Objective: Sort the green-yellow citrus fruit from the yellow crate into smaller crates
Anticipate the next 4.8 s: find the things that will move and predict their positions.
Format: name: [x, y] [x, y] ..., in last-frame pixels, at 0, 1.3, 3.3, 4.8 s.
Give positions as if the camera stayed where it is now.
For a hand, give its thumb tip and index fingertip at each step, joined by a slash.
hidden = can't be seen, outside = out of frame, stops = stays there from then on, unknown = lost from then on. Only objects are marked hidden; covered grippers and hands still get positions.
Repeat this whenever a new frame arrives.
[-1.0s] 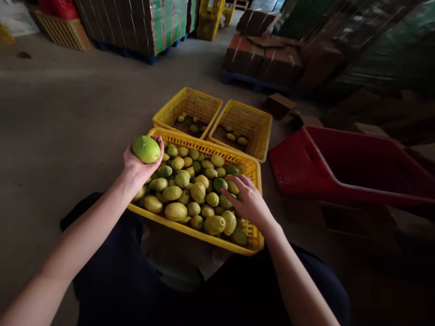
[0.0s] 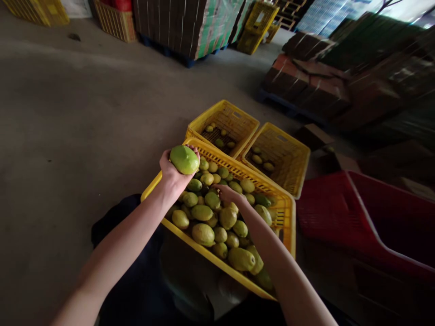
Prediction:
large green citrus fruit: [184, 159] [175, 161] [235, 203] [244, 218]
small yellow citrus fruit: hidden [214, 169] [261, 224] [263, 230]
left hand: [172, 149]/[184, 142] [164, 154]/[172, 149] [231, 194]/[246, 201] [249, 205]/[250, 214]
right hand: [216, 191]/[212, 191] [218, 160]/[211, 165] [265, 212]/[260, 213] [268, 214]/[261, 220]

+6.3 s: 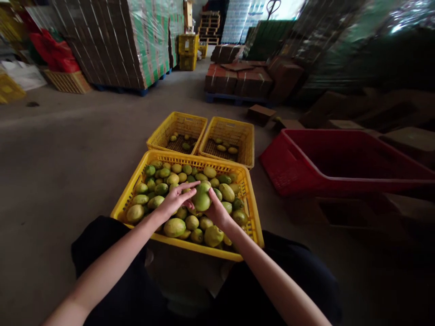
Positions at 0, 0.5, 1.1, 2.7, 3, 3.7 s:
large green citrus fruit: [208, 198] [219, 205] [214, 189] hidden [208, 202] [210, 198]
small yellow citrus fruit: [206, 193] [197, 199] [188, 184] [192, 194] [194, 195] hidden
left hand: [199, 192]/[202, 183] [203, 209]/[204, 197] [196, 193]/[190, 177] [187, 188]/[186, 189] [197, 192]/[196, 192] unknown

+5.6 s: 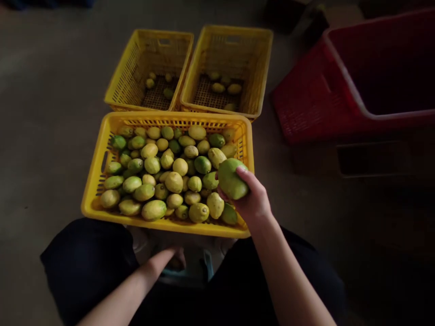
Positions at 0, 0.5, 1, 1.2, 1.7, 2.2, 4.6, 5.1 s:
large green citrus fruit: [232, 178] [236, 213] [233, 151] [211, 109] [217, 137] [230, 140] hidden hidden
small yellow citrus fruit: hidden hidden [161, 233] [105, 190] [161, 171] [173, 190] hidden hidden
right hand: [235, 166]/[228, 172] [240, 241]/[233, 233] [229, 306]/[244, 252] [128, 246]/[177, 178] [174, 197]/[208, 171] [198, 209]/[232, 168] unknown

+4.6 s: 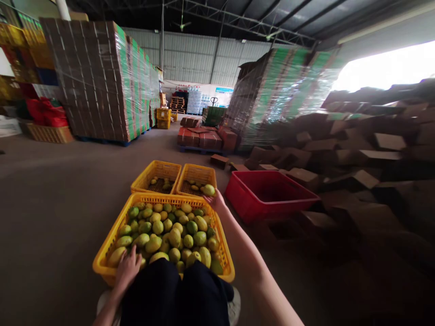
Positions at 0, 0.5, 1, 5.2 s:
left hand: [139, 258]/[140, 251] [141, 263]/[140, 251] [141, 232]/[137, 239] unknown

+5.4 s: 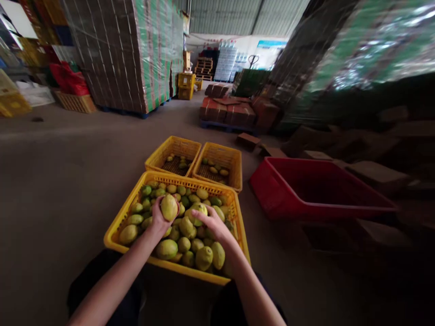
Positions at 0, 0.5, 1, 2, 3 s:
oval yellow citrus fruit: [169, 207] [173, 212] [173, 213] [174, 208] [178, 222]
left hand: [165, 195]/[168, 194] [169, 199]/[180, 206] [169, 200]/[181, 207] [170, 197]/[177, 196] unknown
right hand: [192, 209]/[192, 212] [179, 223]/[189, 208] [179, 225]/[189, 209] unknown

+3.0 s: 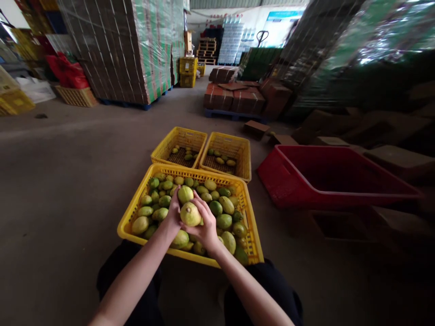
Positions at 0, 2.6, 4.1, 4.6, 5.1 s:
oval yellow citrus fruit: [190, 215] [211, 192] hidden outside outside
yellow-green citrus fruit: hidden [193, 190] hidden outside outside
right hand: [181, 221]/[188, 199] [205, 203]/[215, 185] unknown

